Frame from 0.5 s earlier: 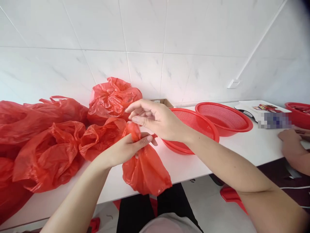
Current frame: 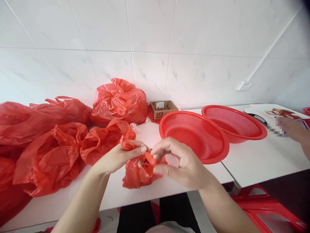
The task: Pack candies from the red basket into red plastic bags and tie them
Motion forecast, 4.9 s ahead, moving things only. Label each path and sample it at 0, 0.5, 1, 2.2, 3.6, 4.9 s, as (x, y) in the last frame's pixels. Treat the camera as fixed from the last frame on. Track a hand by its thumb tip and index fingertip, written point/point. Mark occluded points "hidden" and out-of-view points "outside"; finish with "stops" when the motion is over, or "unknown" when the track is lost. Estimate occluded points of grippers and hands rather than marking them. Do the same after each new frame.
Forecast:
small red plastic bag: (140, 170) (151, 172) (153, 166) (152, 180) (151, 176) (148, 183)
left hand: (147, 147)/(149, 156) (141, 153)/(148, 147) (131, 193)/(133, 199) (140, 180)/(146, 169) (140, 168)/(147, 168) (144, 164)/(148, 169)
right hand: (154, 165)/(154, 153) (148, 151)/(141, 149) (169, 130)/(167, 134) (164, 157)/(162, 158) (164, 161)/(159, 164) (150, 179)/(150, 161)

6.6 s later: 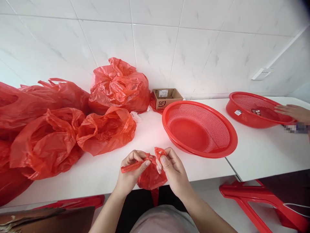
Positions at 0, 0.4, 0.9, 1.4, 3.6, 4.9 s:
small red plastic bag: (151, 173) (148, 169) (148, 177) (143, 182) hidden hidden
red plastic basket with white sticker: (260, 110) (260, 110) (260, 110) (260, 110) (260, 110) (181, 91)
small yellow candy: hidden hidden (246, 114) (246, 114) (246, 114) (204, 92)
left hand: (149, 161)/(140, 166) (142, 160)/(134, 167) (142, 158)/(138, 156) (144, 161)/(147, 157) (87, 155)/(87, 139) (152, 172)/(156, 163)
right hand: (162, 156)/(163, 163) (160, 157)/(159, 159) (149, 162)/(147, 163) (150, 161)/(149, 164) (190, 171)/(182, 161) (209, 135)/(195, 134)

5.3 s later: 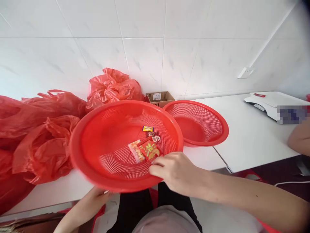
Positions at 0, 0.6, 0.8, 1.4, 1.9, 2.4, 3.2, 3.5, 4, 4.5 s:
small red plastic bag: hidden hidden hidden (109, 144) (123, 170) (126, 171) (143, 148) (145, 150) (144, 147) (149, 158)
open red bag of spare bags: (103, 134) (103, 134) (103, 134) (97, 143) (104, 131) (109, 128) (107, 129) stops
red plastic basket with white sticker: (127, 145) (192, 120) stops
red and gold snack packet: (150, 150) (182, 134) (188, 131) stops
pink and orange candy packet: (137, 151) (181, 128) (178, 126) stops
dark red candy packet: (155, 138) (191, 133) (200, 132) stops
small yellow candy: (148, 129) (199, 125) stops
left hand: (120, 187)/(126, 181) (108, 154)/(110, 153) (104, 140)/(105, 135) (98, 140)/(96, 150) (84, 143)/(93, 144) (109, 133)/(109, 129) (123, 149)/(123, 150) (136, 156)/(125, 152) (123, 154)/(123, 150) (117, 150)/(119, 153)
right hand: (163, 169)/(156, 175) (184, 138)/(181, 130) (158, 140)/(157, 133) (116, 153)/(116, 146) (124, 134)/(125, 126) (143, 161)/(138, 157) (174, 144)/(174, 145) (167, 149)/(165, 149) (180, 143)/(179, 137) (163, 158)/(161, 154)

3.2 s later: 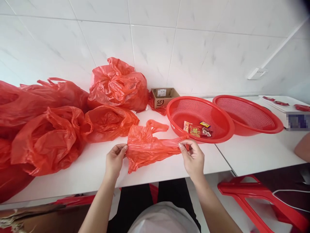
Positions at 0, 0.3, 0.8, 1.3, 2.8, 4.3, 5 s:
small red plastic bag: (148, 146) (154, 150) (151, 145) (154, 158) (159, 171) (154, 155) (161, 149)
red and gold snack packet: (195, 131) (195, 131) (195, 131) (195, 131) (193, 114) (177, 152) (177, 148)
pink and orange candy packet: (187, 126) (187, 126) (187, 126) (187, 126) (187, 126) (187, 126) (182, 120)
left hand: (126, 145)/(126, 146) (142, 155)/(131, 151) (126, 150)/(126, 146) (122, 147)/(123, 149) (139, 155)/(134, 141) (132, 153)/(128, 139) (143, 151)/(139, 136)
right hand: (181, 144)/(181, 145) (175, 149)/(173, 149) (190, 145)/(189, 138) (168, 157)/(165, 153) (189, 117)/(190, 115) (176, 152)/(170, 126) (182, 120)/(178, 118)

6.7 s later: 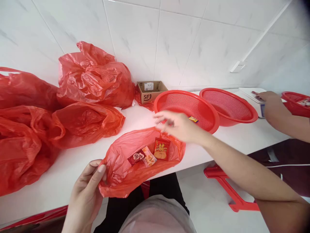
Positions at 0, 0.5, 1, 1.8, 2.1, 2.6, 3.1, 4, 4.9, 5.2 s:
small red plastic bag: (140, 161) (143, 161) (138, 161) (138, 161) (134, 163) (134, 160) (124, 176) (126, 162) (135, 153) (134, 154)
dark red candy packet: (137, 157) (137, 157) (137, 157) (137, 157) (137, 157) (131, 164) hidden hidden hidden hidden
dark red candy packet: (189, 128) (187, 128) (128, 149) (128, 149) (128, 149) (128, 150) hidden hidden hidden hidden
small yellow candy: (193, 119) (193, 119) (193, 119) (183, 115) (140, 156) (136, 160) hidden hidden hidden hidden
left hand: (108, 164)/(105, 168) (110, 167)/(108, 163) (102, 169)/(93, 150) (101, 178)/(91, 151) (107, 180)/(93, 153) (97, 198)/(105, 184) unknown
right hand: (157, 126)/(152, 119) (189, 133)/(188, 129) (145, 140)/(142, 130) (181, 117)/(180, 115) (152, 143)/(150, 143) (176, 134)/(170, 131) (184, 116)/(183, 110) (135, 141)/(134, 135) (147, 121)/(148, 126) (143, 124)/(143, 128)

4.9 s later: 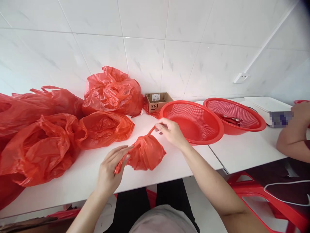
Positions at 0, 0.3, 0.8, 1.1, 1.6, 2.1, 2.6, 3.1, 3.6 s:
small red plastic bag: (145, 153) (144, 154) (144, 165) (144, 166) (144, 164) (141, 162) (142, 165) (132, 162) (138, 164)
left hand: (129, 157)/(135, 150) (128, 161)/(135, 159) (142, 165)/(145, 162) (139, 164)/(141, 160) (140, 160)/(141, 157) (130, 154)/(138, 155) (139, 150)/(142, 151) (128, 152)/(130, 151) (136, 153)/(138, 151)
right hand: (155, 126)/(156, 130) (152, 129)/(151, 132) (154, 148)/(151, 150) (153, 146)/(152, 148) (154, 147)/(154, 149) (148, 143)/(150, 145) (133, 160)/(145, 127) (141, 168)/(140, 166) (133, 167)/(131, 161)

